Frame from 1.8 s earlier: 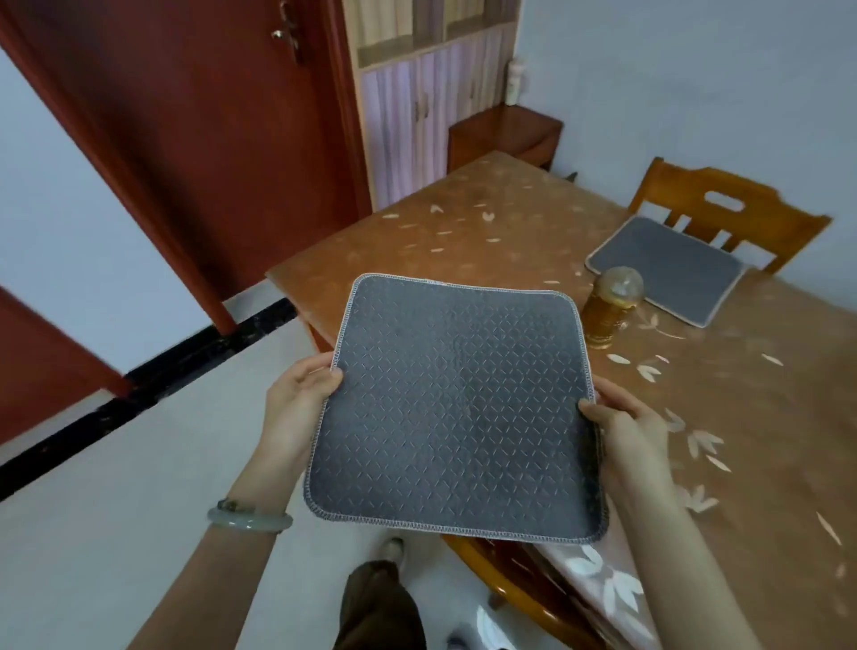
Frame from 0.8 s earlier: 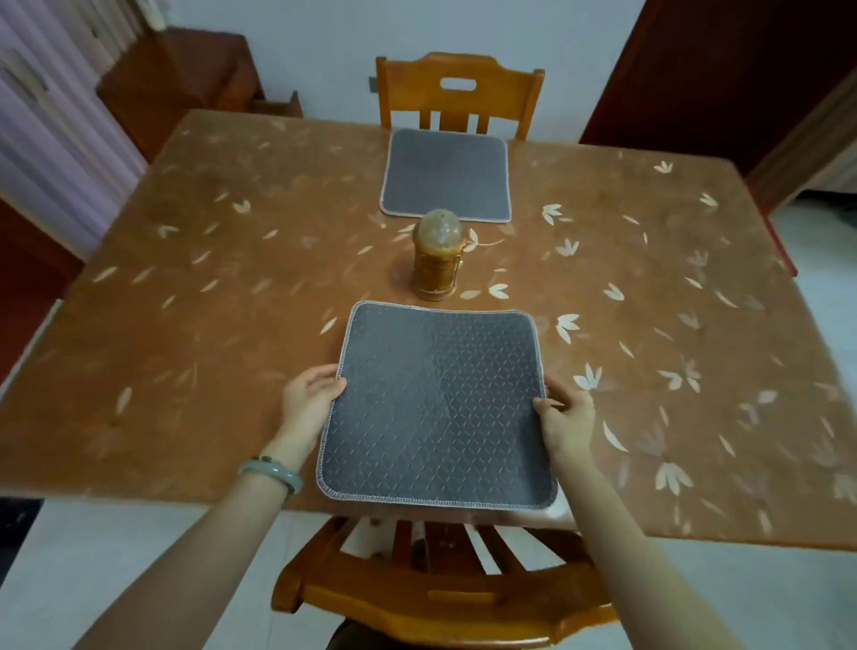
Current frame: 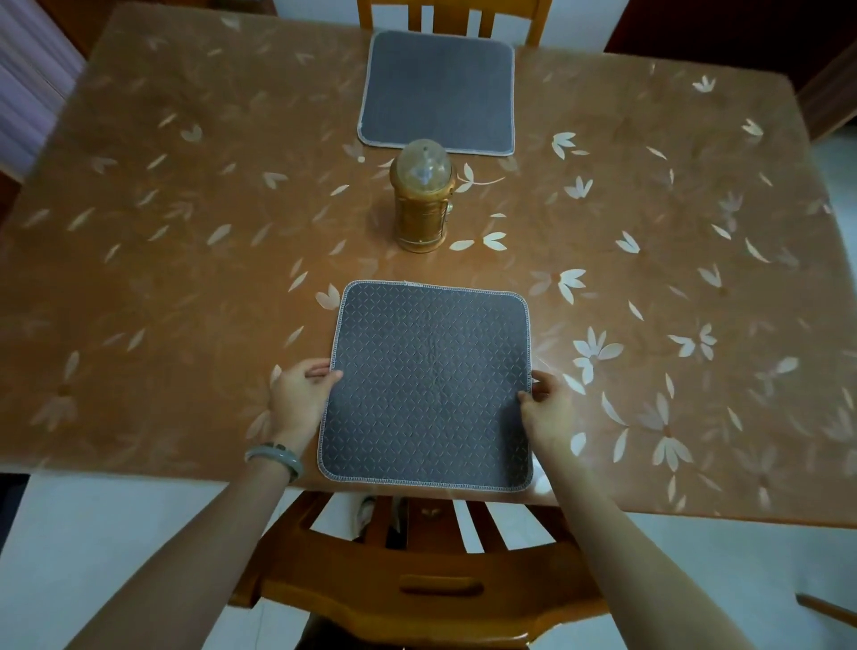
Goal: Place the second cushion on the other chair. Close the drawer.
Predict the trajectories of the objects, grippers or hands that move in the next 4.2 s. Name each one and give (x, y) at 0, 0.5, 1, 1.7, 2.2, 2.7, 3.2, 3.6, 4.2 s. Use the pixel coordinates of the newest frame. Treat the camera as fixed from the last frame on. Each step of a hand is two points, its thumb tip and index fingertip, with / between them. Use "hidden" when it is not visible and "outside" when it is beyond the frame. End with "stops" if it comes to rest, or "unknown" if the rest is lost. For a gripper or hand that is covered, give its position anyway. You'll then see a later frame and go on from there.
left hand: (342, 372)/(339, 364) (389, 332)/(370, 290) (423, 322)/(415, 287) (387, 374)/(362, 332) (419, 447)/(403, 394) (425, 455)/(411, 397) (543, 649)/(534, 477) outside outside
right hand: (521, 396)/(522, 377) (478, 330)/(490, 304) (434, 313)/(437, 286) (475, 386)/(494, 346) (436, 447)/(460, 397) (434, 455)/(451, 400) outside/(647, 547) outside outside

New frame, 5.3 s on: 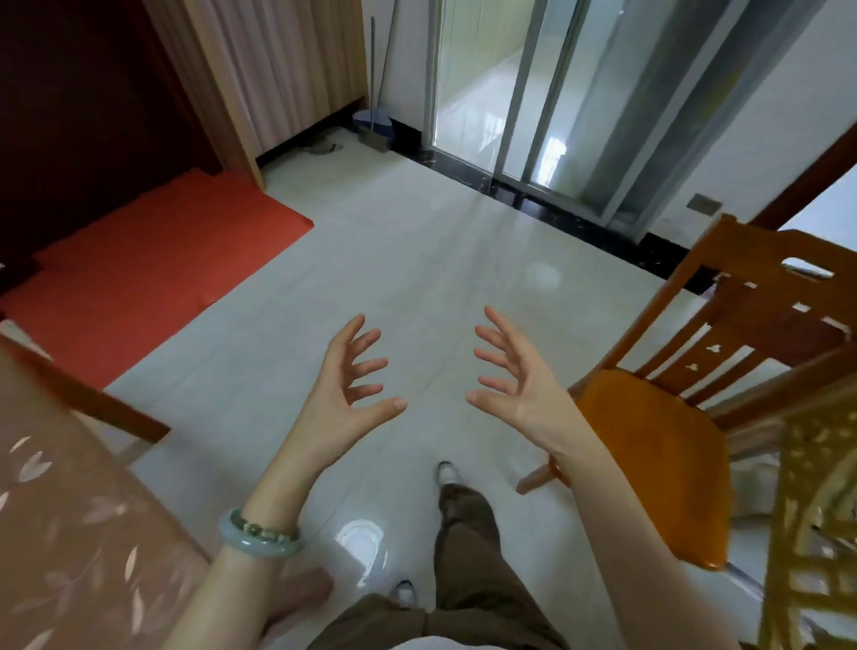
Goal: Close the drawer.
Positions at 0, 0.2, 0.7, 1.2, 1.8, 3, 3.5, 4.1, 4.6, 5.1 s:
left hand: (409, 402)/(366, 314) (407, 306)/(359, 241) (332, 219)/(272, 182) (182, 153)/(114, 124) (36, 93)/outside outside outside outside outside unknown
right hand: (461, 390)/(483, 309) (443, 296)/(451, 226) (366, 191)/(349, 139) (207, 117)/(177, 68) (52, 72)/(6, 32) outside outside outside outside unknown

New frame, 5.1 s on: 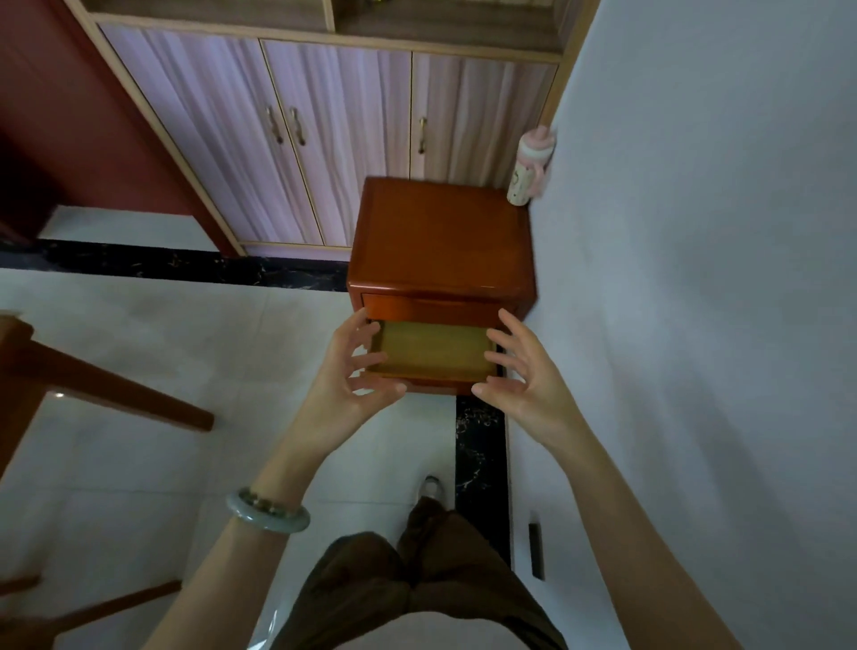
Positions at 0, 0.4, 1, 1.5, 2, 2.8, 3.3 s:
left hand: (407, 383)/(371, 306) (411, 304)/(380, 240) (407, 285)/(385, 236) (411, 369)/(391, 321) (399, 372)/(385, 338) (408, 405)/(412, 382) (409, 379)/(412, 356)
right hand: (471, 386)/(500, 311) (469, 308)/(491, 249) (451, 283)/(478, 231) (463, 363)/(484, 314) (448, 374)/(464, 339) (432, 408)/(435, 384) (438, 383)/(439, 360)

